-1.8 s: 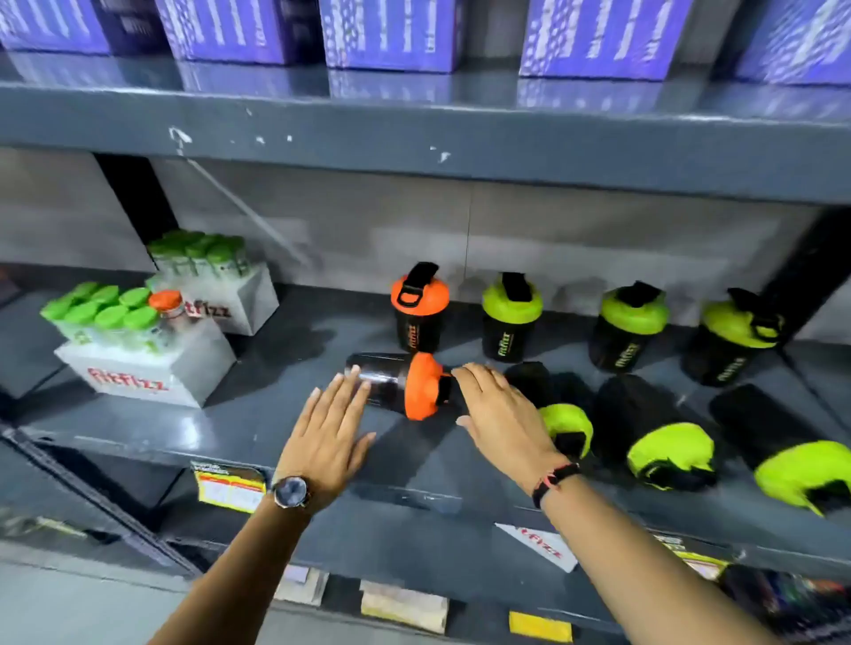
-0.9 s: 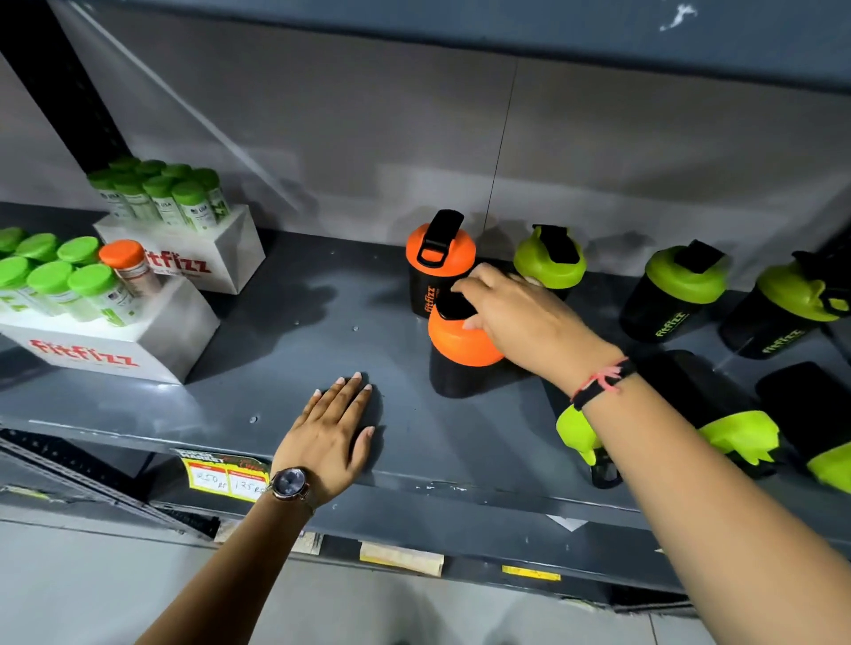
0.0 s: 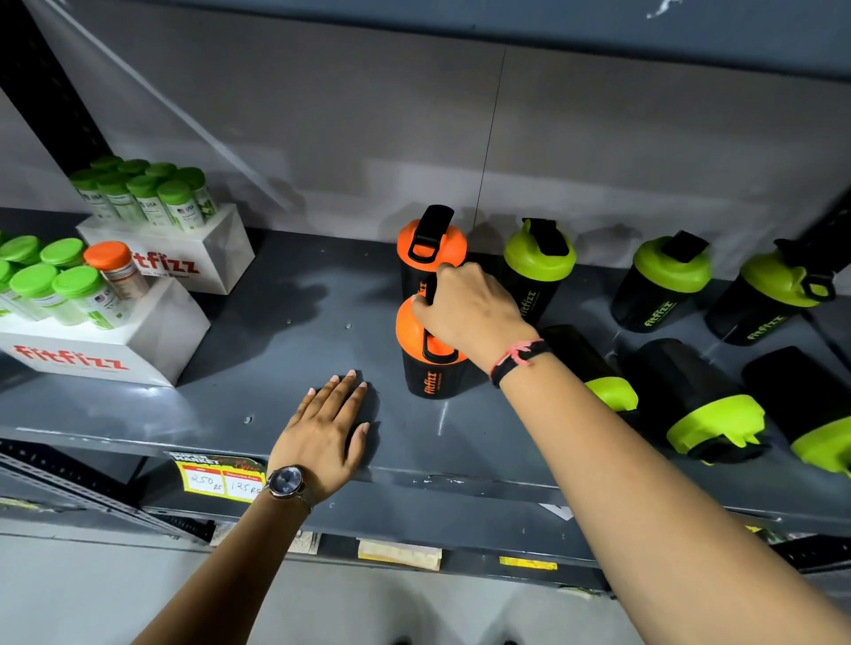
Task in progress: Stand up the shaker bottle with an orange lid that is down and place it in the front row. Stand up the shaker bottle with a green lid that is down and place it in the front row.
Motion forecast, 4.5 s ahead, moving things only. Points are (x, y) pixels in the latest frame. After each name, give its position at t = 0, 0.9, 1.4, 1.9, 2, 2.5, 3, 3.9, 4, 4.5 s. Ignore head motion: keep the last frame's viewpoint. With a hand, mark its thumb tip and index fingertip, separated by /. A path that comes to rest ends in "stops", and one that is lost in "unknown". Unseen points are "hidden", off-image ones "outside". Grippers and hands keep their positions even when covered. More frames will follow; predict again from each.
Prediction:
black shaker bottle with green lid: (694, 399) (694, 399) (694, 399) (694, 399) (694, 399) (694, 399) (694, 401) (730, 379) stops
left hand: (365, 420)/(359, 383) (514, 425)/(502, 383) (514, 426)/(502, 385) (516, 426)/(500, 386) (515, 427)/(499, 387) (601, 470)/(559, 443) (645, 448)/(629, 406) (649, 451)/(623, 411) (650, 451)/(623, 410) (710, 486)/(674, 454)
right hand: (418, 290)/(441, 283) (583, 433)/(622, 410) (594, 333)/(583, 297) (581, 315)/(596, 283) (580, 312)/(601, 285) (756, 379)/(751, 376) (717, 474)/(745, 443) (727, 344)/(740, 308) (721, 337)/(740, 303) outside

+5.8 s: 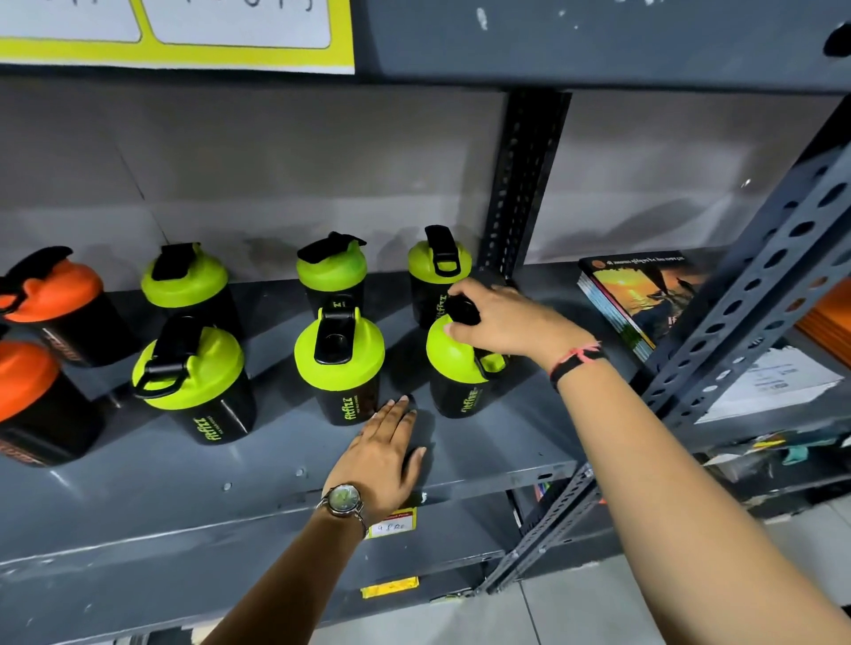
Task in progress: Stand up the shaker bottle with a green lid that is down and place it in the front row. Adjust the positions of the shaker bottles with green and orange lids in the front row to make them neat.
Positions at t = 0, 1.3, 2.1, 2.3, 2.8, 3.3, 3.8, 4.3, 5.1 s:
black shaker bottle with orange lid: (33, 403) (33, 403) (33, 403) (33, 403) (33, 403) (33, 403) (20, 400) outside outside
black shaker bottle with green lid: (199, 382) (199, 382) (199, 382) (199, 382) (199, 382) (199, 382) (211, 379) (170, 402) (175, 404)
black shaker bottle with green lid: (342, 366) (343, 386) stops
left hand: (421, 440)/(411, 398) (378, 432)/(322, 403) (373, 438)/(321, 406) (371, 439)/(318, 407) (370, 453)/(307, 404) (83, 483)/(8, 482) (88, 442)/(18, 420) (53, 467)/outside (41, 472)/outside
right hand: (444, 323)/(449, 289) (443, 429)/(478, 387) (441, 431)/(483, 395) (441, 432)/(483, 393) (443, 450)/(509, 400) (218, 493)/(271, 432) (183, 434)/(250, 393) (144, 456)/(211, 417) (149, 459)/(213, 422)

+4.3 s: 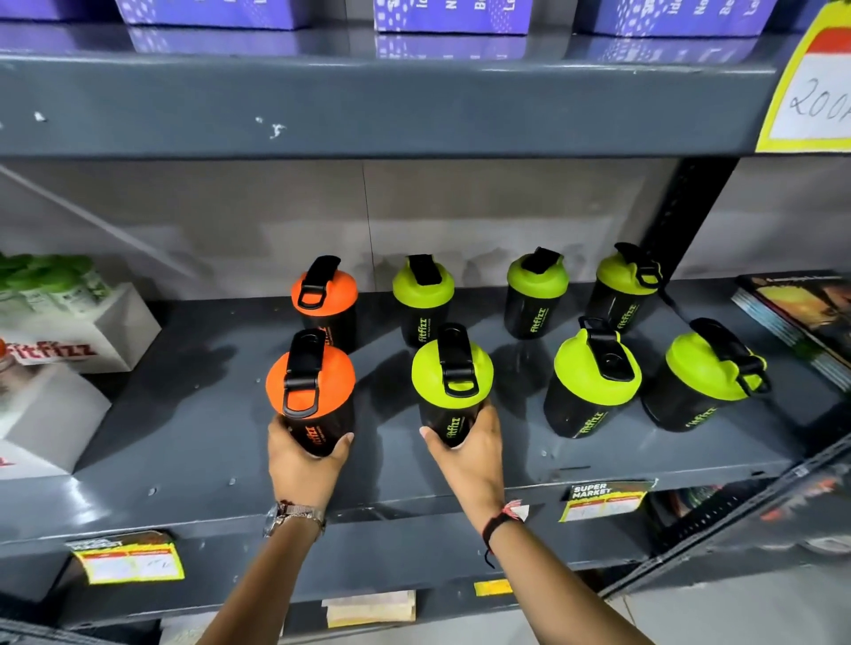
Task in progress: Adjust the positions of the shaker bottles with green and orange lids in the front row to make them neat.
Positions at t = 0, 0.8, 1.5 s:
black shaker bottle with orange lid: (312, 394) (301, 396) (296, 399)

